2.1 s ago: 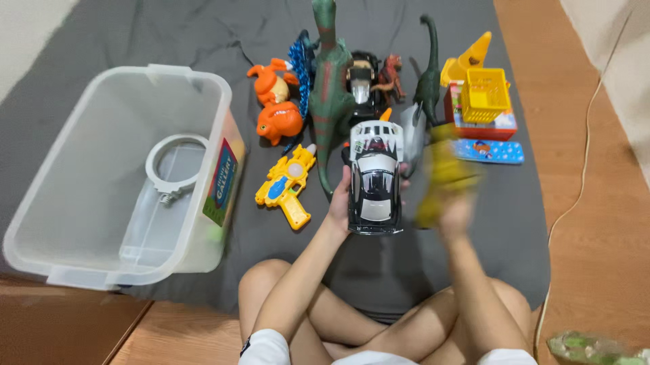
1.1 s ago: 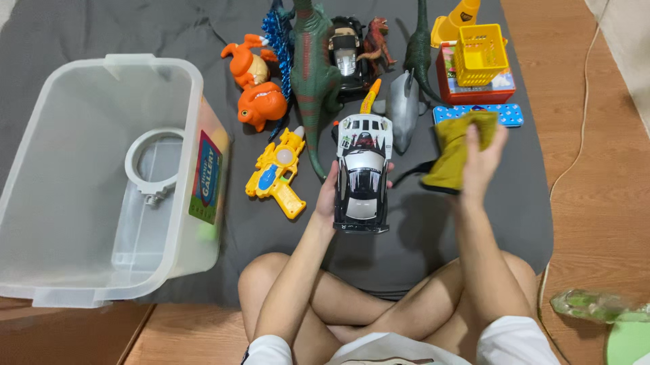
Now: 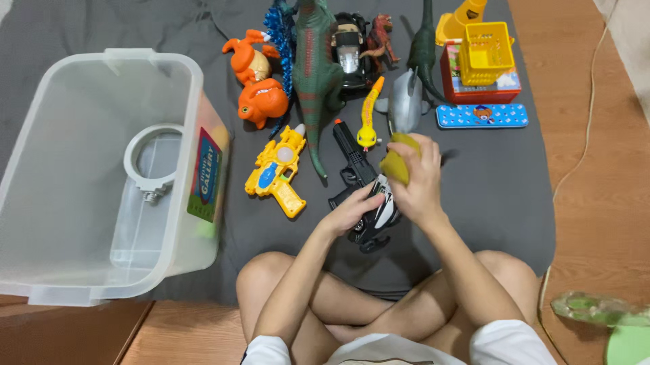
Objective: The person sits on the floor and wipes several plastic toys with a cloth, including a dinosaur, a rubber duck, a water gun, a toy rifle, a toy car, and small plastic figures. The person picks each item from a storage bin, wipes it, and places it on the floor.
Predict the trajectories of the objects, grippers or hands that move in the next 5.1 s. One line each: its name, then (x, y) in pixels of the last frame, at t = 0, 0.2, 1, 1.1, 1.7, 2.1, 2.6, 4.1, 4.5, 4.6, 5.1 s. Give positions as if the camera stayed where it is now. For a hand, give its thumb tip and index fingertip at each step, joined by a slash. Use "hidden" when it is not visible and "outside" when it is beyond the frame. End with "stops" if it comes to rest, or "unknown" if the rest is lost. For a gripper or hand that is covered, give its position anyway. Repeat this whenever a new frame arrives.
black and white toy car: (381, 206) (390, 208) (388, 212) (395, 210) (396, 212) (379, 186) (346, 162) (365, 186) (341, 183) (342, 179) (327, 167)
mustard yellow cloth: (399, 157) (424, 140) (414, 159) (431, 154) (440, 161) (403, 164) (351, 186) (407, 162) (360, 201) (368, 181) (398, 176)
left hand: (380, 197)/(388, 183) (390, 208)/(394, 184) (390, 209)/(394, 188) (390, 207)/(396, 189) (378, 198)/(395, 207) (358, 177)/(386, 179) (326, 166)/(351, 160) (334, 162)/(376, 160) (319, 163)/(352, 159) (310, 165)/(347, 157) (298, 157)/(325, 140)
right hand: (391, 170)/(393, 145) (420, 139)/(417, 135) (410, 142)/(407, 153) (445, 124)/(425, 136) (441, 135)/(431, 139) (401, 163)/(413, 131) (351, 210)/(339, 173) (437, 155)/(400, 128) (361, 217)/(347, 184) (369, 203)/(354, 169) (425, 155)/(396, 141)

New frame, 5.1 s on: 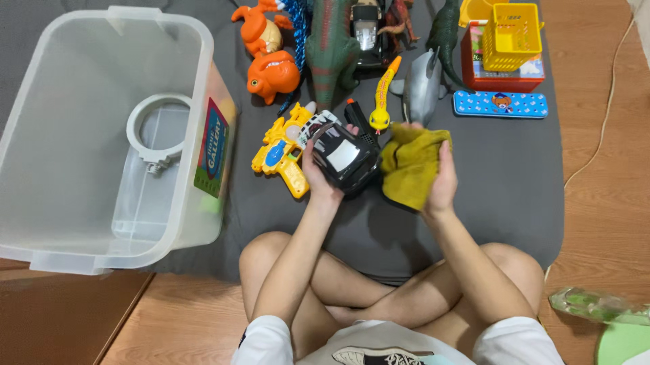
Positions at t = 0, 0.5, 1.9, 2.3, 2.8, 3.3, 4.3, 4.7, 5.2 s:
black and white toy car: (337, 152) (326, 151) (327, 151) (323, 149) (326, 150) (334, 150) (399, 183) (393, 211) (416, 220)
mustard yellow cloth: (411, 165) (352, 218) (383, 178) (377, 216) (377, 207) (429, 168) (419, 160) (425, 161) (467, 155)
left hand: (308, 139)/(337, 124) (302, 142)/(325, 126) (347, 169)/(323, 151) (341, 164)/(312, 143) (342, 163)/(323, 143) (329, 155)/(331, 140) (404, 193)/(396, 149) (398, 193)/(403, 183) (396, 177)/(447, 204)
right hand: (442, 146)/(412, 129) (361, 228)/(345, 198) (382, 181)/(380, 164) (375, 221)/(371, 198) (374, 208)/(375, 188) (460, 151)/(441, 136) (445, 136)/(436, 113) (410, 154)/(416, 157) (516, 134)/(472, 165)

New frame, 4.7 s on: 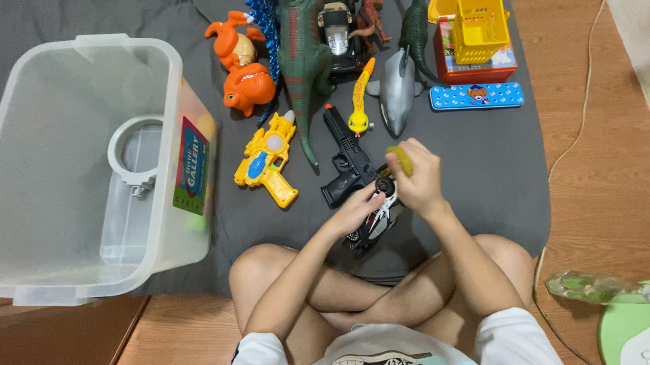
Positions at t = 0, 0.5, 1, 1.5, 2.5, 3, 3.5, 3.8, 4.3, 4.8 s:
black and white toy car: (378, 211) (398, 218) (382, 182) (387, 196) (354, 167) (363, 174) (308, 148) (300, 158) (290, 154) (305, 151)
mustard yellow cloth: (400, 160) (440, 151) (451, 133) (397, 141) (365, 166) (367, 177) (339, 180) (333, 181) (337, 171) (373, 161)
left hand: (381, 193)/(386, 182) (376, 178)/(426, 200) (353, 160)/(395, 167) (379, 188)/(388, 176) (326, 161)/(348, 154) (339, 150)/(371, 154) (289, 165)/(299, 149) (296, 170)/(285, 160) (274, 181)/(283, 157) (276, 164)/(293, 141)
right hand: (384, 155)/(392, 156) (483, 126)/(446, 159) (497, 114)/(473, 102) (386, 133)/(391, 131) (339, 193)/(332, 155) (373, 194)/(356, 187) (339, 185)/(344, 152) (331, 187)/(337, 171) (341, 184)/(344, 148) (372, 152)/(364, 154)

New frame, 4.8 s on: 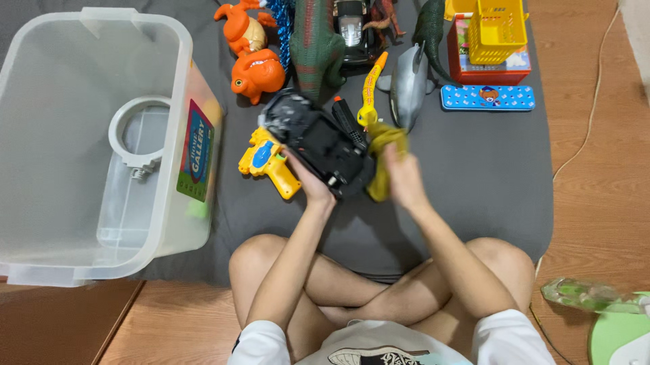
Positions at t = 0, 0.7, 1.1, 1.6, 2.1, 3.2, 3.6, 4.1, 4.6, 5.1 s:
black and white toy car: (316, 143) (339, 140) (361, 168) (342, 155) (353, 164) (334, 144) (346, 166) (322, 159) (348, 172) (291, 157)
mustard yellow cloth: (385, 157) (373, 165) (393, 139) (385, 183) (353, 169) (348, 182) (373, 180) (359, 181) (375, 183) (383, 188)
left hand: (286, 154)/(304, 131) (322, 144)/(346, 137) (349, 144)/(376, 154) (318, 139)/(356, 140) (332, 160)/(358, 153) (315, 160)/(352, 145) (355, 202)/(337, 158) (337, 189)/(333, 166) (359, 209)/(338, 168) (297, 177)/(295, 147)
right hand: (385, 148)/(377, 149) (377, 176)/(382, 165) (393, 163)/(405, 123) (412, 160)/(380, 159) (335, 195)/(326, 170) (346, 204)/(340, 172) (381, 156)/(363, 146) (365, 179)/(368, 152) (382, 151)/(361, 139) (400, 148)/(375, 151)

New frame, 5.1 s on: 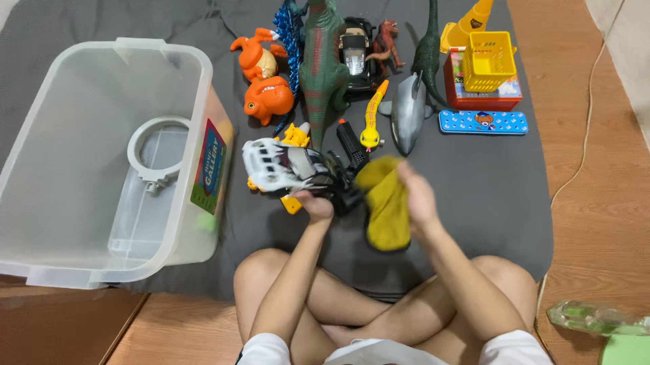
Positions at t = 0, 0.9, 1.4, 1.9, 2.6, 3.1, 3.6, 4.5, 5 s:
black and white toy car: (300, 172) (339, 179) (409, 173) (434, 174) (443, 180) stops
mustard yellow cloth: (386, 203) (396, 191) (482, 180) (461, 180) (436, 170) (259, 164) (244, 142) (233, 187) (227, 160)
clear plastic storage bin: (114, 162) (114, 162) (114, 162) (114, 162) (114, 162) (167, 148) (199, 160) (217, 165) (198, 163)
small red toy bottle: hidden hidden hidden hidden hidden (221, 208) (221, 208) (227, 237) (237, 198)
left hand: (305, 191)/(303, 164) (320, 196)/(324, 170) (382, 155)/(409, 159) (418, 152)/(419, 154) (348, 180)/(351, 169) (196, 249)/(172, 234) (257, 280)/(238, 271) (256, 285)/(247, 265) (262, 277)/(237, 264)
right hand: (403, 165)/(379, 168) (381, 173)/(382, 175) (469, 162)/(469, 158) (448, 179)/(461, 159) (466, 155)/(445, 142) (265, 154)/(252, 144) (233, 120)/(224, 99) (213, 235)/(216, 202) (233, 208)/(230, 185)

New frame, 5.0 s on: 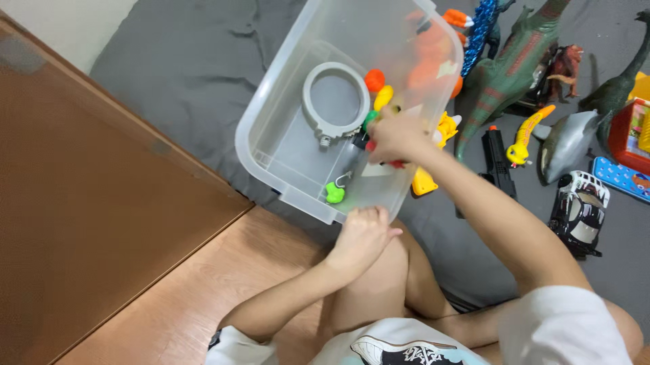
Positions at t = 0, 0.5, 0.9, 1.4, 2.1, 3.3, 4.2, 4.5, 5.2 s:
mustard yellow cloth: (391, 117) (426, 100) (429, 113) (427, 115) (431, 114) (448, 150) (566, 152) (568, 180) (536, 201)
clear plastic storage bin: (348, 109) (333, 92) (334, 94) (333, 93) (327, 92) (305, 75) stops
green toy pepper: (370, 120) (370, 120) hidden hidden (376, 64) hidden (375, 169) (449, 176) (527, 194)
small orange toy pumpkin: (374, 80) (374, 80) (371, 74) (352, 87) hidden (368, 151) (374, 153) stops
yellow toy corn: (383, 97) (383, 97) (382, 90) (379, 88) (397, 23) (386, 148) (388, 143) stops
tan toy potato: hidden (420, 120) (421, 133) (421, 134) (433, 133) hidden (427, 194) stops
small red toy bottle: (384, 155) (416, 133) (417, 143) (418, 143) (435, 149) (438, 187) (406, 205) stops
left hand: (399, 234)/(376, 214) (349, 162)/(341, 162) (366, 122)/(387, 87) (372, 110)/(376, 91) (393, 66)/(404, 17) (387, 176)/(395, 141) (386, 174)/(368, 149) (448, 163)/(441, 158) (542, 185)/(541, 175)
right hand: (379, 162)/(380, 140) (406, 141)/(414, 112) (407, 156)/(415, 130) (408, 158)/(414, 131) (416, 148)/(421, 125) (426, 191)/(435, 165) (600, 148)/(574, 129) (611, 183)/(588, 156) (558, 207)/(544, 183)

